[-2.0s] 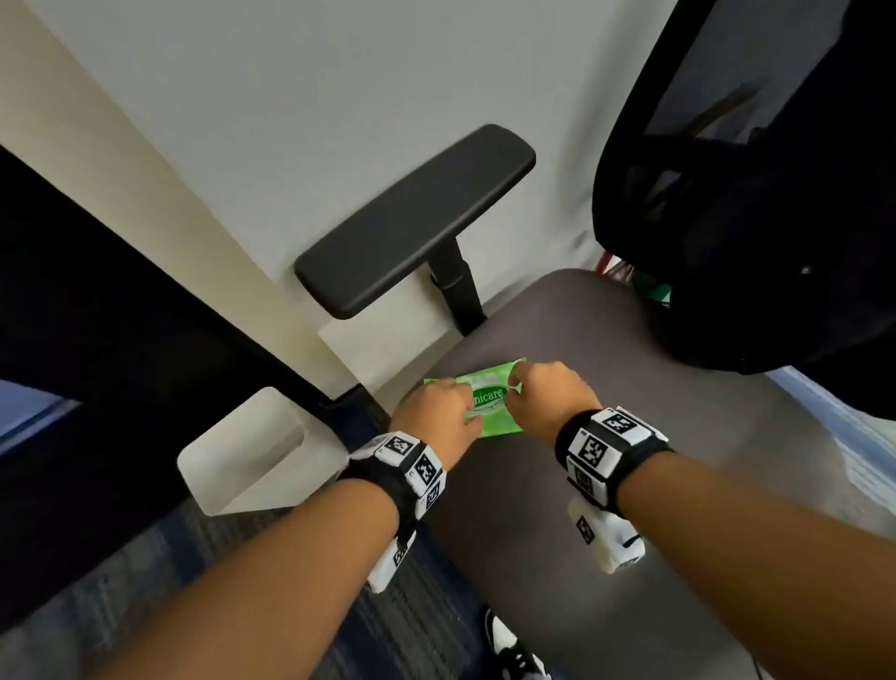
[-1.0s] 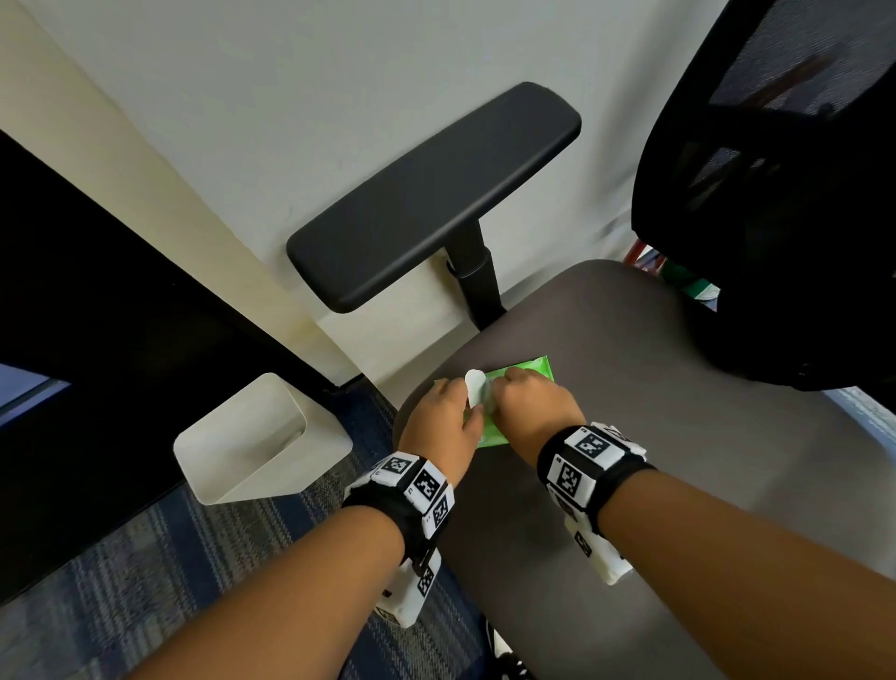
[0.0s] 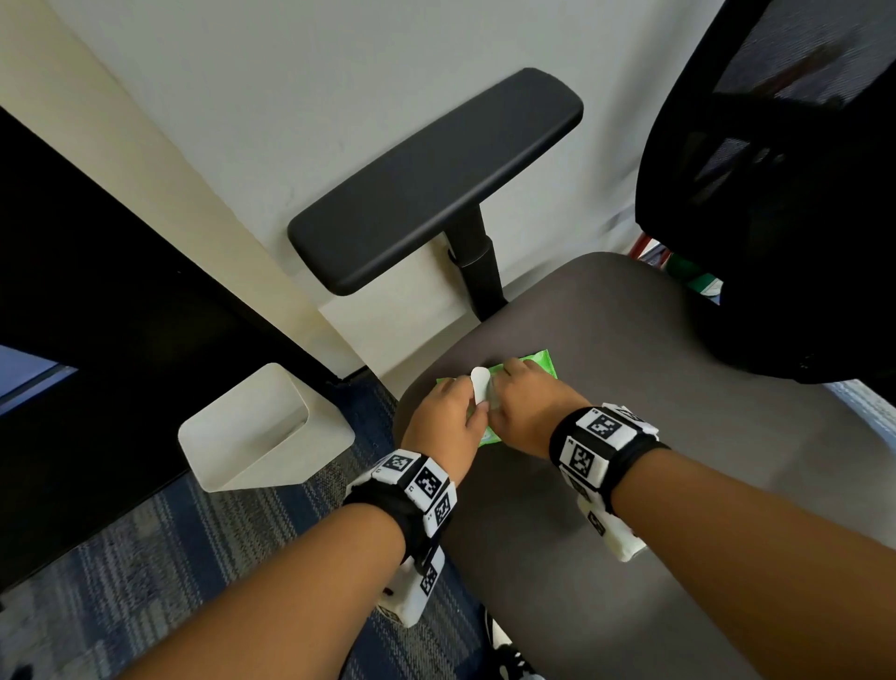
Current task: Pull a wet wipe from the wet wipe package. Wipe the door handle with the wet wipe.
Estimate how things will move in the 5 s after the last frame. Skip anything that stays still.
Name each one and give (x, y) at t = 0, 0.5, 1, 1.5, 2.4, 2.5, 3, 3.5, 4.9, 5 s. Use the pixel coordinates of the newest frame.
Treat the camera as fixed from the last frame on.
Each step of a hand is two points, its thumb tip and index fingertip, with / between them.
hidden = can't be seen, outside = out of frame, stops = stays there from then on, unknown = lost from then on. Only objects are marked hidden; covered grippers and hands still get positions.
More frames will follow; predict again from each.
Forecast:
green wet wipe package: (496, 397) (498, 401) (501, 401) (503, 404) (403, 520) (403, 520) (403, 520) hidden hidden hidden
white wet wipe: hidden (501, 391) (522, 348) (504, 355) (256, 363) (123, 338) hidden hidden hidden hidden
left hand: (484, 400)/(475, 396) (485, 401)/(474, 399) (501, 428)/(510, 398) (508, 414)/(490, 377) (282, 373)/(267, 375) (138, 334)/(146, 352) unknown
right hand: (487, 401)/(502, 399) (506, 398)/(512, 402) (523, 343)/(517, 347) (504, 348)/(502, 325) (268, 354)/(265, 380) (133, 327)/(145, 359) unknown

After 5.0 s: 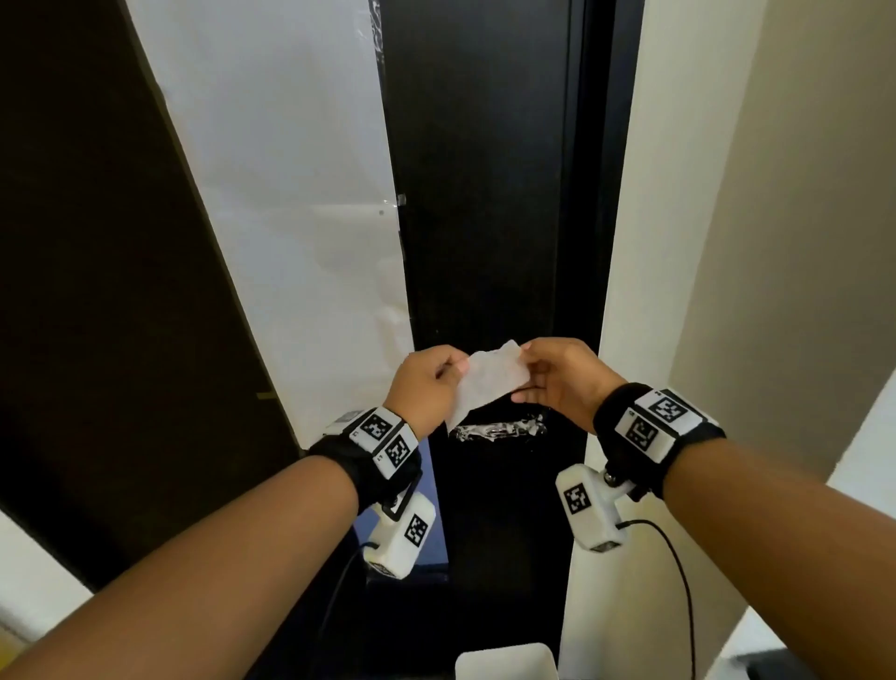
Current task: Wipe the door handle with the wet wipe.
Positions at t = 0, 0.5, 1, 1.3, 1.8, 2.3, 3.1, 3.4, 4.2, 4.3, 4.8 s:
white wet wipe: (489, 379) (504, 401) (577, 391) (551, 388) (522, 397) (520, 402) (509, 409) (498, 412) (454, 419) (451, 419) (448, 472)
left hand: (461, 361)/(470, 368) (500, 368)/(513, 362) (469, 346)/(477, 303) (475, 374)/(478, 321) (476, 381)/(478, 329) (476, 382)/(478, 329) (464, 383)/(472, 341) (462, 381)/(472, 341) (460, 381)/(472, 341) (460, 379)/(472, 341) (435, 393)/(456, 373)
right hand: (516, 354)/(507, 360) (497, 386)/(487, 383) (575, 373)/(576, 378) (564, 391)/(545, 378) (536, 426)/(518, 403) (533, 436)/(518, 404) (519, 449)/(510, 407) (503, 451)/(498, 408) (461, 459)/(450, 414) (457, 459)/(447, 415) (464, 451)/(437, 447)

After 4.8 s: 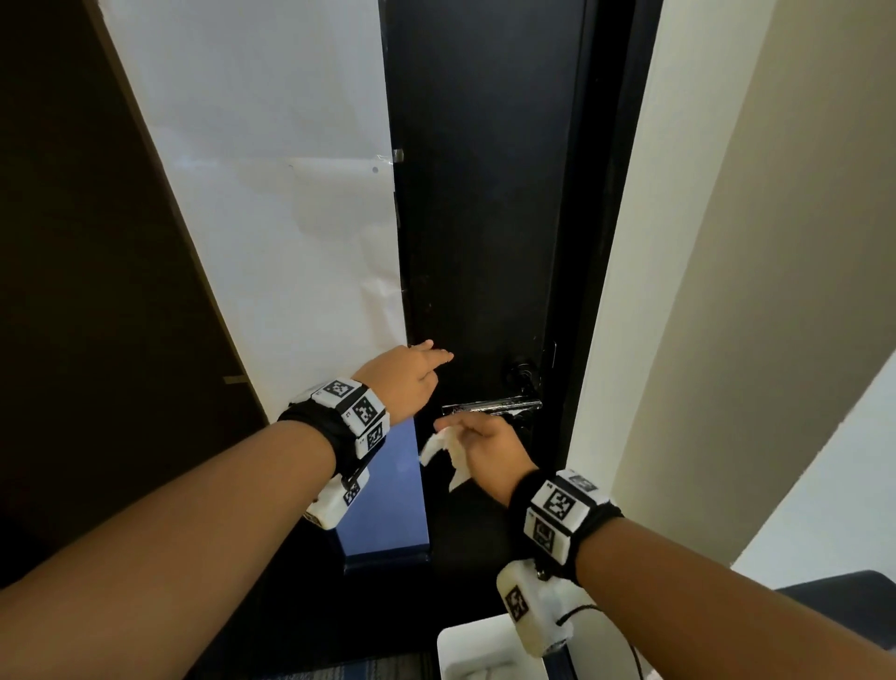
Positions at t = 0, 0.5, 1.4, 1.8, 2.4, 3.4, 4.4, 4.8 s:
white wet wipe: (448, 453) (492, 433) (496, 432) (506, 422) (502, 424) (538, 365) (482, 393) (444, 405)
left hand: (432, 371)/(451, 350) (480, 440)/(461, 400) (478, 415)/(480, 427) (479, 397)/(484, 405) (499, 398)/(492, 399) (457, 371)/(455, 302) (419, 370)/(453, 305) (418, 366)/(454, 303)
right hand: (464, 431)/(435, 428) (491, 413)/(480, 411) (491, 401)/(486, 410) (500, 404)/(493, 395) (490, 399)/(488, 387) (542, 359)/(532, 359) (490, 396)/(487, 401) (451, 401)/(448, 403)

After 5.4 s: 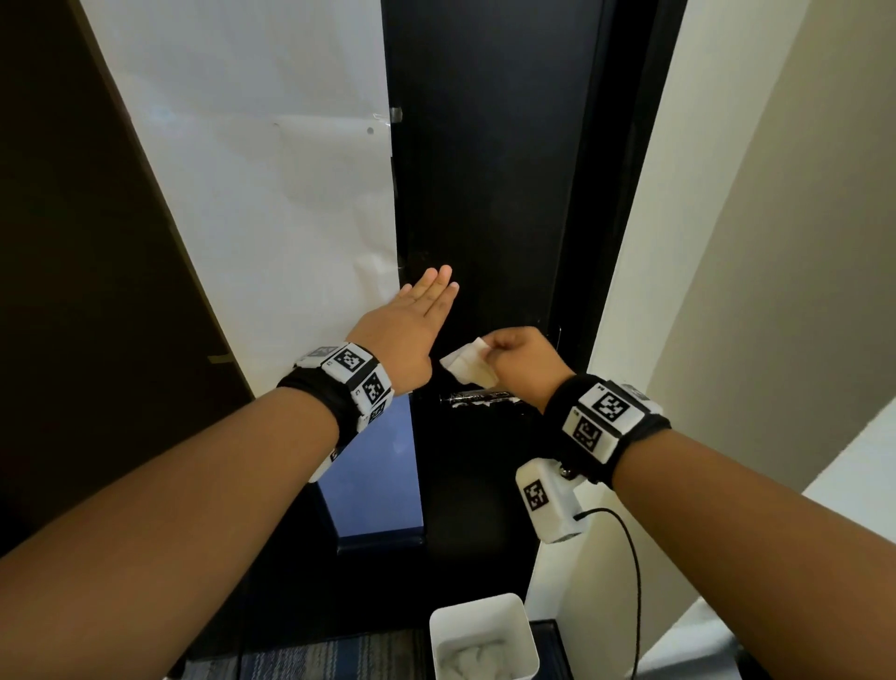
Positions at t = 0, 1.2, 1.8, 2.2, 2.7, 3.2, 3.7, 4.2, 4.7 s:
white wet wipe: (470, 363) (526, 391) (484, 403) (456, 408) (424, 412) (453, 392) (480, 377) (484, 381) (485, 386)
left hand: (418, 347)/(455, 280) (441, 352)/(455, 286) (437, 354)/(451, 287) (433, 354)/(450, 289) (424, 351)/(451, 291) (404, 360)/(421, 340) (463, 372)/(464, 369) (454, 368)/(475, 365) (473, 382)/(462, 363)
right hand: (485, 352)/(467, 360) (521, 405)/(520, 391) (486, 408)/(491, 385) (457, 417)/(468, 388) (429, 423)/(424, 395) (470, 384)/(458, 374) (501, 363)/(478, 358) (511, 377)/(490, 366) (494, 370)/(484, 363)

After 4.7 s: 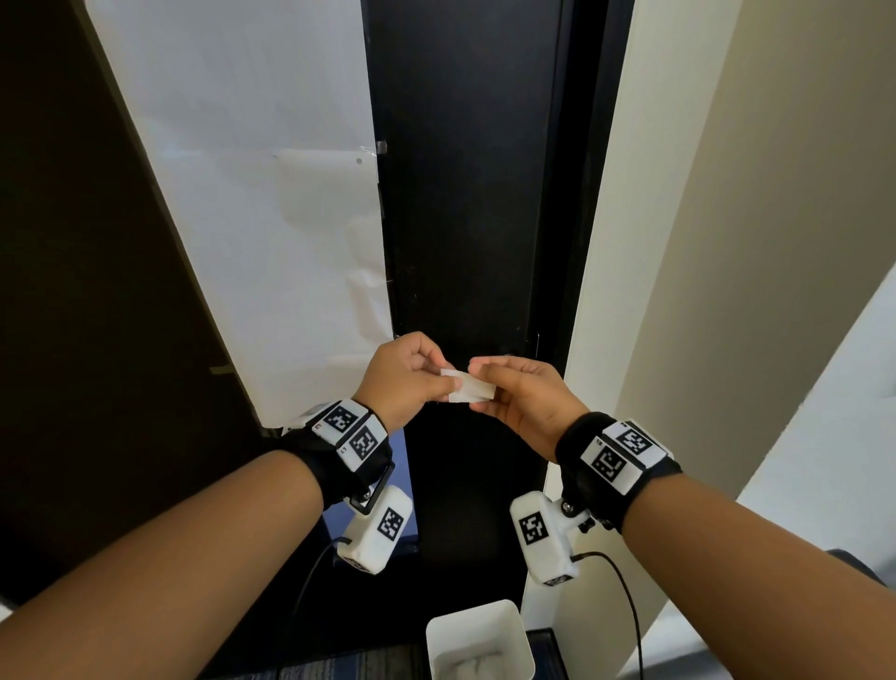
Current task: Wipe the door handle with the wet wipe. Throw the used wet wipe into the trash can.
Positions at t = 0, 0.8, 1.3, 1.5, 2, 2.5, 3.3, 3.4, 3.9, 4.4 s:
white wet wipe: (468, 386) (513, 374) (524, 395) (514, 394) (444, 407) (478, 354) (402, 413) (406, 414) (444, 486) (490, 584)
left hand: (456, 382)/(446, 365) (406, 372)/(413, 318) (412, 375)/(417, 325) (412, 376)/(417, 326) (393, 381)/(408, 332) (358, 394)/(375, 344) (385, 404)/(392, 360) (387, 402)/(390, 366) (424, 483)/(423, 470) (447, 581)/(445, 557)
right hand: (475, 370)/(466, 365) (521, 382)/(513, 384) (527, 400)/(515, 390) (512, 401)/(509, 388) (447, 410)/(440, 401) (489, 363)/(477, 359) (411, 413)/(398, 405) (416, 407)/(403, 401) (452, 482)/(440, 472) (499, 578)/(489, 572)

